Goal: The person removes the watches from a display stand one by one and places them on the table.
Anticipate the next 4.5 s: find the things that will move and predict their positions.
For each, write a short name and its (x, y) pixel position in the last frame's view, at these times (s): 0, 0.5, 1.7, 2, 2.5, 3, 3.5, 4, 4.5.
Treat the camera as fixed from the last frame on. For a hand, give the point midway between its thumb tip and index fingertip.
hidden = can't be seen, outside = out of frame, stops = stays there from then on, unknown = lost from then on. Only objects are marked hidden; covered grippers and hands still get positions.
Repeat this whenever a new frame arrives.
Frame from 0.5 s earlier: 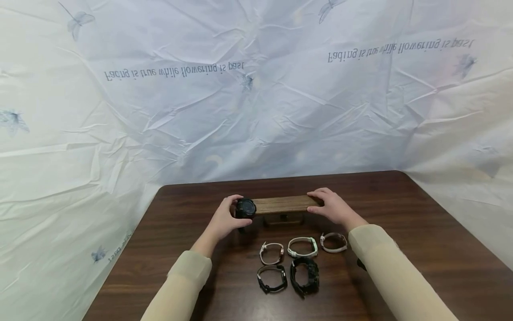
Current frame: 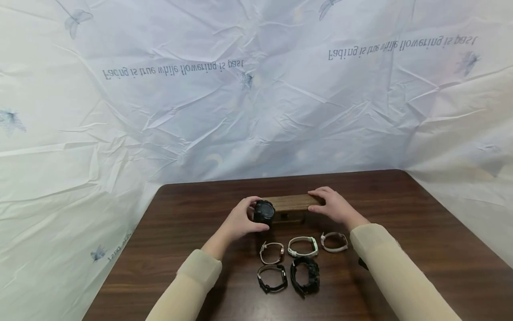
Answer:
black round-faced digital watch: (264, 212) (287, 223) (330, 247) (339, 254) (343, 264) (344, 267) (344, 268) (342, 269) (339, 269)
left hand: (267, 214) (291, 224) (337, 251) (346, 259) (350, 271) (351, 273) (351, 272) (348, 266) (334, 248)
right hand: (312, 202) (314, 202) (321, 202) (322, 201) (327, 202) (334, 203) (338, 203) (344, 203) (351, 204)

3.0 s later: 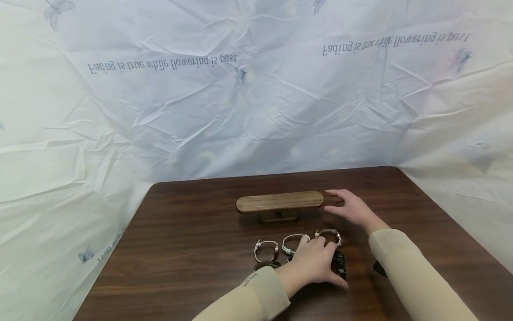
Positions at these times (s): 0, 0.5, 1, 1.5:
left hand: (346, 271) (345, 270) (343, 264) (329, 246)
right hand: (329, 201) (333, 201) (339, 201) (346, 201)

